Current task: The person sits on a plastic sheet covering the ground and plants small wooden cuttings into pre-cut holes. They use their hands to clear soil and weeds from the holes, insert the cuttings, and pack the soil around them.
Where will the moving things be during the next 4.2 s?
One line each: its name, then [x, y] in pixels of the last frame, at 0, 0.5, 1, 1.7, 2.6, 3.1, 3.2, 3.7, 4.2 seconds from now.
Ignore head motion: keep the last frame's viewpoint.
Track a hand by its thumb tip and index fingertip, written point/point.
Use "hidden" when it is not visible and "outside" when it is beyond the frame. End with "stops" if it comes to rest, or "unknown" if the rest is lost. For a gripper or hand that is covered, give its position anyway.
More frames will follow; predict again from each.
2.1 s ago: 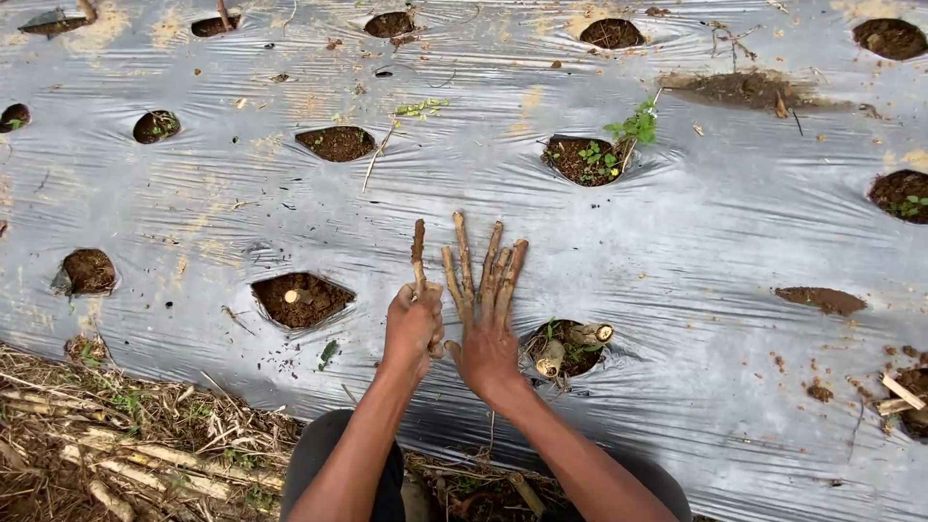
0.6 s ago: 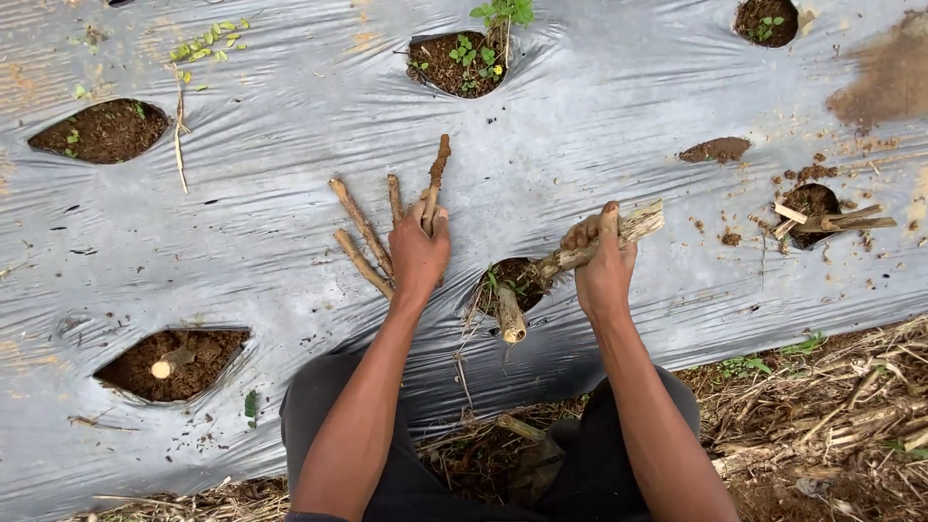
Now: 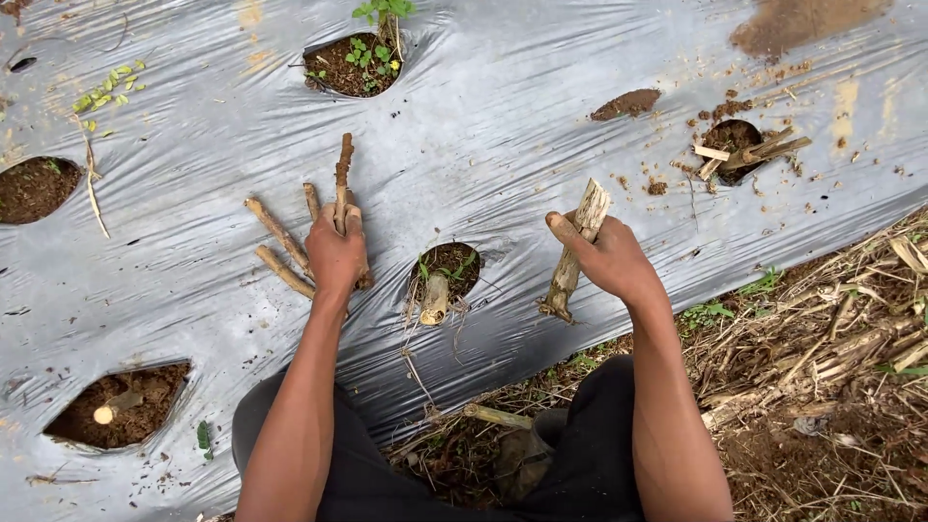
mud-tipped digging stick: [342, 184] [356, 189] [337, 196] [373, 239] [390, 269] [405, 272] [412, 280] [402, 285] [397, 275]
short pale hollow stalk stub: [435, 299] [435, 299] [493, 214] [508, 405] stops
left hand: [353, 217]/[352, 216] [370, 225]/[376, 231] [354, 230]/[359, 230] [366, 276]/[364, 278] [373, 304]/[369, 304] [376, 294]/[374, 304] [386, 303]/[382, 312] [376, 313]/[371, 323] [376, 314]/[366, 310]
right hand: [554, 236]/[584, 240] [499, 291]/[500, 243] [468, 254]/[502, 244] [432, 293]/[431, 270] [475, 279]/[468, 269] [473, 277]/[472, 263] [469, 268]/[469, 260] [476, 275]/[474, 270] [489, 257]/[487, 248]

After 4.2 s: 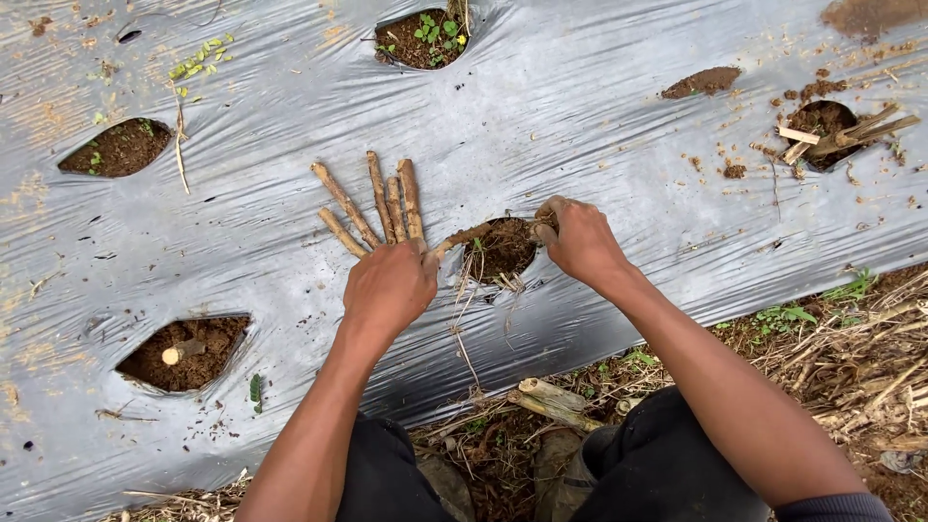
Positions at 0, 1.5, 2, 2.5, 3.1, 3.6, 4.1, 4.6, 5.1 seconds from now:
mud-tipped digging stick: [452, 241] [465, 257] [482, 237] [485, 240] [481, 235] [464, 234] [476, 267] [453, 241] [478, 264]
left hand: [429, 276]/[419, 275] [452, 273]/[447, 274] [465, 264]/[463, 258] [467, 257]/[468, 258] [463, 262]/[458, 261] [445, 264]/[433, 265] [466, 281]/[460, 287] [441, 264]/[429, 261] [462, 279]/[454, 282]
right hand: [546, 232]/[543, 225] [553, 243]/[549, 242] [577, 232]/[572, 227] [577, 230]/[575, 222] [583, 214]/[579, 213] [561, 226]/[558, 223] [568, 230]/[564, 225] [566, 241]/[565, 234] [535, 251]/[532, 248]

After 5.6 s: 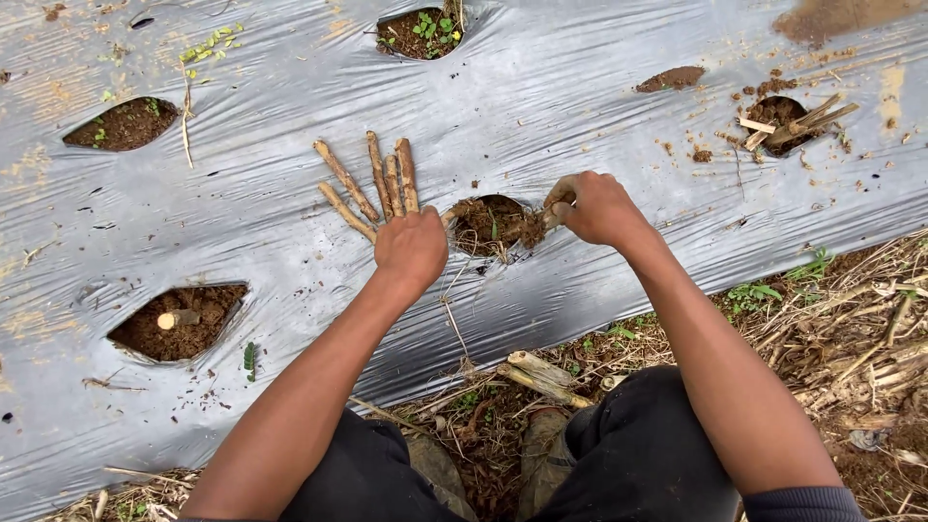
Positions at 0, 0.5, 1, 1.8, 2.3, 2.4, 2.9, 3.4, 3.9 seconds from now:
mud-tipped digging stick: [448, 216] [461, 223] [461, 233] [460, 246] [478, 250] [479, 244] [478, 251] [468, 249] hidden
left hand: [433, 230]/[430, 237] [438, 241]/[440, 249] [460, 232]/[454, 237] [452, 254]/[444, 262] [466, 260]/[463, 268] [463, 252]/[459, 263] [467, 260]/[458, 268] [459, 261]/[452, 266] [466, 259]/[455, 269]
right hand: [558, 210]/[551, 208] [508, 229]/[504, 215] [516, 269]/[510, 257] [525, 273]/[508, 252] [527, 266]/[509, 247] [527, 265]/[508, 248] stops

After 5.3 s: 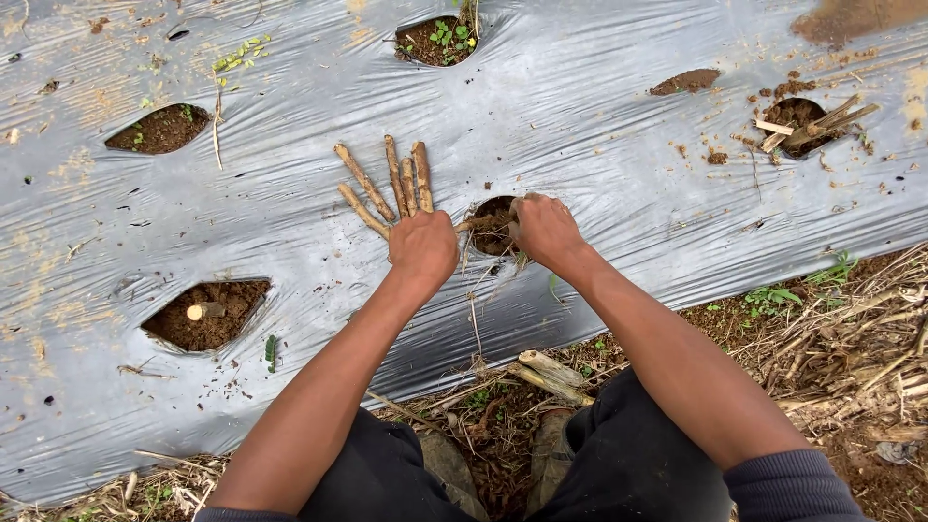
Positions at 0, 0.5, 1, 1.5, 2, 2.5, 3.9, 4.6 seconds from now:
mud-tipped digging stick: [473, 223] [461, 221] [448, 219] [344, 165] [308, 139] [394, 125] [484, 94] [501, 104]
thick brown wooden cutting: [422, 178] [422, 178] [422, 178] [422, 178] [437, 171] [514, 221] hidden hidden
left hand: [442, 242]/[443, 244] [482, 251]/[483, 262] [413, 227]/[416, 231] [333, 210]/[332, 186] [313, 180]/[307, 160] [391, 163]/[392, 150] [519, 111]/[506, 143] [518, 129]/[511, 161]
right hand: [513, 228]/[519, 224] [526, 238]/[526, 233] [516, 242]/[505, 236] [468, 205]/[464, 202] [453, 171]/[472, 185] [531, 216]/[539, 217] [494, 223]/[501, 213] [499, 223]/[504, 215]

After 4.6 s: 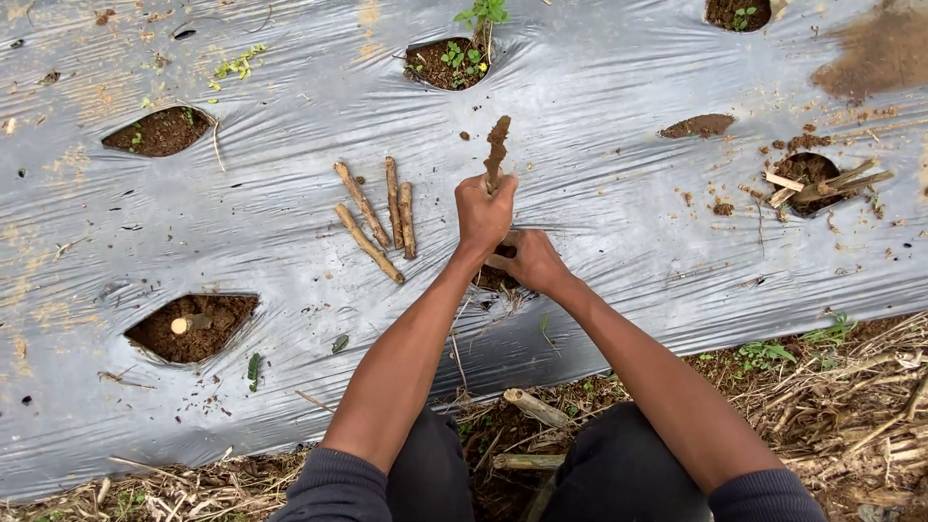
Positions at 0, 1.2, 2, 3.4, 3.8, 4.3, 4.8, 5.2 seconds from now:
mud-tipped digging stick: [496, 154] [471, 264] [475, 309] [461, 299] [475, 296] [467, 289] [465, 288] [477, 285]
thick brown wooden cutting: hidden [484, 253] [484, 253] [497, 245] [503, 246] [510, 255] [510, 251] [509, 247]
left hand: [512, 180]/[502, 212] [440, 270]/[440, 273] [462, 331]/[466, 325] [459, 320]/[459, 332] [481, 316]/[493, 316] [468, 306]/[485, 312] [472, 306]/[466, 317] [486, 305]/[481, 316]
right hand: [489, 263]/[496, 254] [527, 324]/[524, 289] [530, 312]/[526, 298] [497, 256]/[495, 248] [504, 254]/[502, 249] [515, 266]/[506, 258] stops

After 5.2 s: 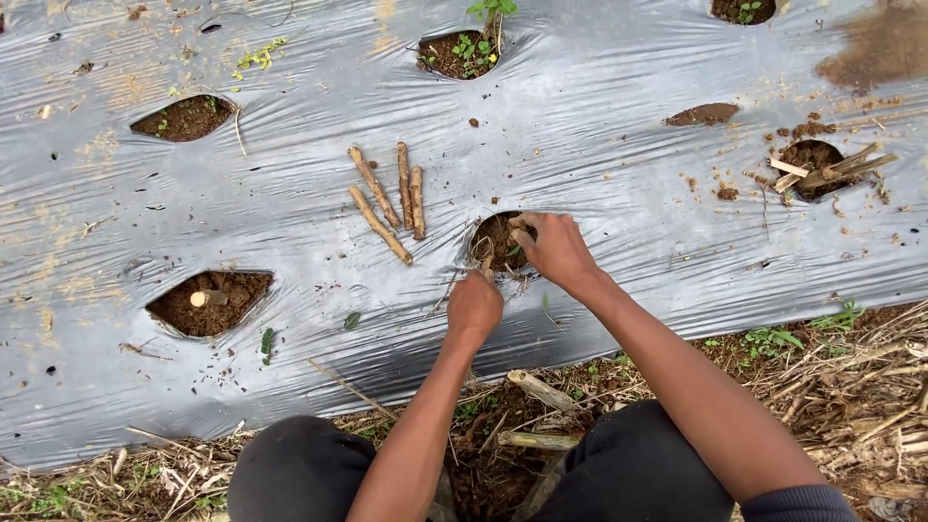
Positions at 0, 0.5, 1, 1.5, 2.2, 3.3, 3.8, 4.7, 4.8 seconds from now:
mud-tipped digging stick: [486, 262] [485, 258] [472, 251] [474, 224] [482, 225] [492, 232] [487, 229] [483, 232] [481, 240]
left hand: [494, 282]/[489, 294] [493, 283]/[493, 300] [481, 275]/[492, 287] [477, 232]/[482, 247] [484, 232]/[476, 253] [479, 243]/[470, 254] [483, 240]/[471, 250] [469, 254]/[467, 261] [467, 259]/[461, 267]
right hand: [519, 241]/[515, 236] [522, 239]/[515, 233] [528, 233]/[522, 229] [534, 234]/[535, 234] [551, 254]/[537, 213] [547, 269]/[536, 221] [546, 264]/[537, 219] [534, 256]/[534, 249] [535, 254]/[537, 249]

